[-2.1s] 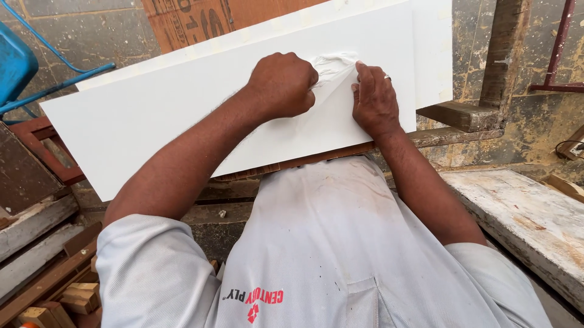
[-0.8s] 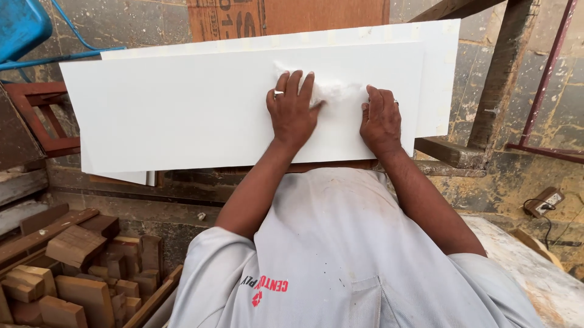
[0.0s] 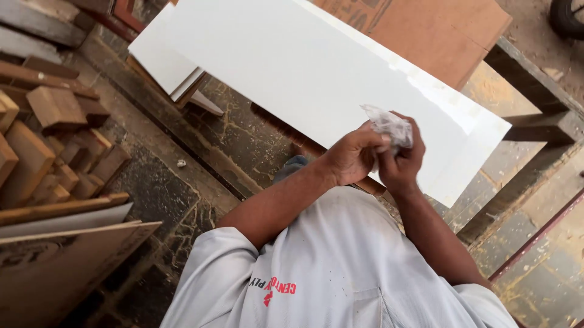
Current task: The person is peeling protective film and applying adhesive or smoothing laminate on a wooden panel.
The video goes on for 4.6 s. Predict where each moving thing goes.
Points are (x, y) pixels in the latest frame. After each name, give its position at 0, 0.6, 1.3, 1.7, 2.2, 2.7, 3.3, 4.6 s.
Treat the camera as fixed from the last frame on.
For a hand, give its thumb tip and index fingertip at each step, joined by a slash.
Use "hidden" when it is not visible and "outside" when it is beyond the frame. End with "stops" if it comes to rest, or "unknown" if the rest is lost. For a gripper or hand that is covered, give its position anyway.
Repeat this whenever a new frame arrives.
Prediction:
clear plastic protective film: (388, 129) (294, 140) hidden hidden hidden hidden hidden hidden
glossy white laminated panel: (306, 80) (306, 80) (306, 80) (301, 90) (295, 95) (379, 19) (425, 22) outside
white-faced plywood panel with taped edges: (474, 132) (474, 132) (474, 132) (474, 132) (474, 132) (474, 132) (474, 132) (386, 44)
left hand: (384, 137)/(394, 123) (290, 131)/(296, 104) outside (162, 60)/(139, 51) (140, 47)/(135, 45) outside outside outside
right hand: (382, 139)/(391, 116) (283, 148)/(288, 101) (296, 123)/(297, 110) (390, 149)/(410, 149) (422, 167)/(433, 181) (548, 116)/(546, 127) (555, 99)/(568, 109) (522, 124)/(521, 134)

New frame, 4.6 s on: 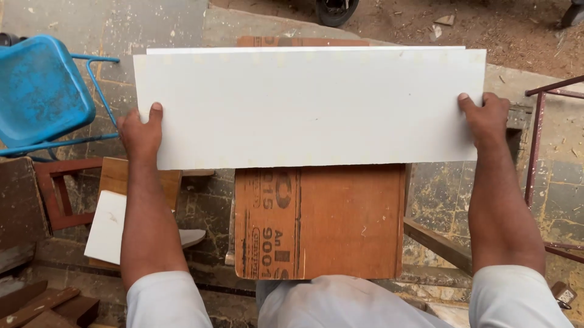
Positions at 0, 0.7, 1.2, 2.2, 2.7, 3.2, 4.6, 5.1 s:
glossy white laminated panel: (308, 49) (308, 60) (318, 72) (215, 95) stops
white-faced plywood panel with taped edges: (310, 109) (311, 132) (321, 134) (309, 126) (282, 156) (278, 151) (284, 138) (286, 131)
left hand: (158, 106)/(146, 112) (152, 139)/(146, 140) (171, 137)/(165, 139) (115, 156)/(119, 157) (126, 172)/(122, 168) (155, 208)/(155, 203) (156, 210)/(155, 210) (155, 214)/(154, 212)
right hand: (465, 95)/(471, 101) (476, 110)/(498, 107) (472, 120)/(486, 125) (503, 103)/(496, 110) (458, 96)/(483, 75) unknown

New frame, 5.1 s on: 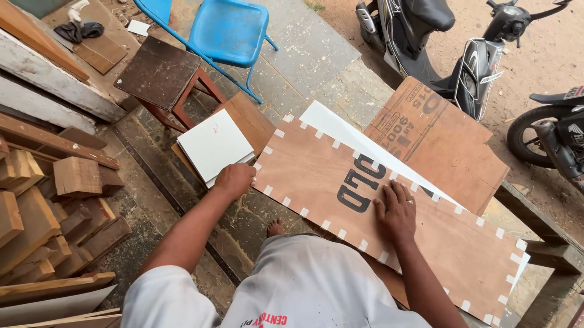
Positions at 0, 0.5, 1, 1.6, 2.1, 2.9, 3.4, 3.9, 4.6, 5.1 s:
left hand: (250, 180)/(250, 178) (242, 175)/(241, 178) (245, 208)/(242, 199) (254, 190)/(253, 185) (252, 199)/(252, 199) (262, 208)/(255, 205) (255, 196)/(254, 198) (257, 197)/(255, 199) (260, 214)/(256, 202) (261, 230)/(264, 225)
right hand: (377, 199)/(387, 186) (378, 199)/(387, 185) (380, 200)/(388, 187) (368, 209)/(370, 197) (369, 206)/(370, 196) (371, 205)/(372, 195) (363, 203)/(374, 198) (363, 203)/(375, 197) (362, 202)/(370, 192) (360, 201)/(367, 190)

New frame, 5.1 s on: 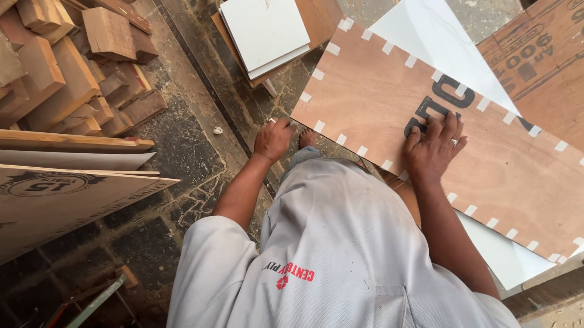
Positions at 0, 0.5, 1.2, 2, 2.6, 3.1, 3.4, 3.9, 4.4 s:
white-faced plywood panel with taped edges: (447, 141) (451, 136) (445, 152) (445, 153) (462, 169) (460, 171) (455, 171) (461, 178) (470, 175)
left hand: (290, 132)/(295, 128) (292, 107)/(290, 102) (310, 94)/(308, 94) (310, 87)/(309, 83) (315, 133)/(338, 119) (337, 138)/(344, 124) (343, 125)/(348, 125) (325, 113)/(339, 117) (364, 86)/(374, 89)
right hand: (416, 131)/(430, 120) (419, 129)/(432, 120) (419, 142)/(433, 133) (418, 142)/(434, 134) (429, 172)/(445, 174) (394, 165)/(420, 167) (391, 162)/(419, 164) (385, 153)/(421, 158) (387, 152)/(420, 159)

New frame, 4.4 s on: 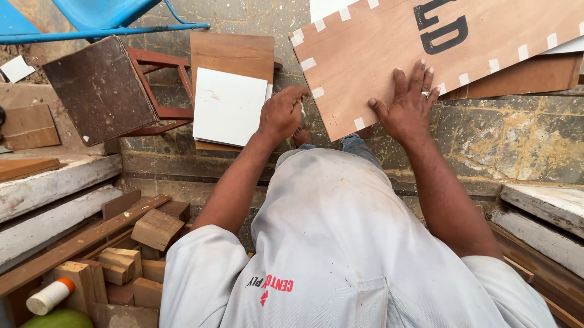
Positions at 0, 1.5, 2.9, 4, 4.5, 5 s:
white-faced plywood panel with taped edges: (443, 29) (465, 38) (474, 43) stops
wad of masking tape scraps: (302, 109) (332, 101) (339, 83) (331, 96) (317, 104) (299, 90)
left hand: (296, 100)/(303, 91) (333, 105)/(332, 98) (338, 86)/(338, 80) (322, 89)/(320, 96) (326, 87)/(321, 94) (293, 90)/(298, 80)
right hand: (369, 101)/(397, 70) (373, 101)/(391, 79) (379, 109)/(405, 79) stops

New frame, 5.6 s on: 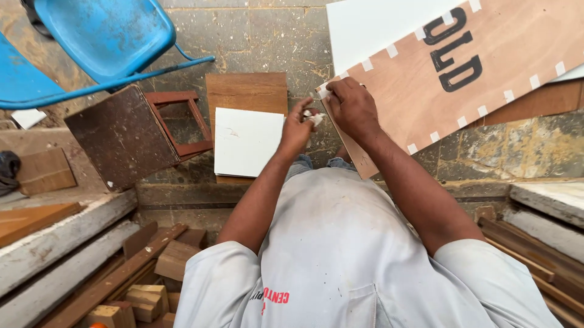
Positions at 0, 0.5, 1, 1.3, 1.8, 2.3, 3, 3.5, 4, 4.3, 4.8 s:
white-faced plywood panel with taped edges: (461, 59) (439, 53) (433, 57) (438, 59) (435, 42) (435, 42) (435, 42) (406, 58) (396, 69) (393, 71) (389, 68)
wad of masking tape scraps: (315, 118) (320, 117) (320, 118) (305, 109) (309, 105) (324, 124) (336, 115) (350, 102) (344, 101) (347, 100) (351, 96)
left hand: (312, 119)/(311, 100) (319, 121)/(322, 97) (318, 123)/(324, 100) (313, 111)/(311, 91) (308, 101)/(310, 96) (324, 111)/(327, 112) (310, 103)/(327, 89) (281, 99)/(274, 84) (281, 95)/(277, 85) (284, 96)/(281, 88) (291, 100)/(287, 94)
right hand: (331, 96)/(331, 91) (327, 92)/(327, 89) (327, 96)/(327, 92) (326, 95)/(330, 97) (338, 97)/(333, 96) (327, 111)/(328, 108) (345, 105)/(339, 102) (353, 92)/(347, 87) (348, 92)/(343, 87) (349, 91)/(344, 87) (354, 88)/(348, 83)

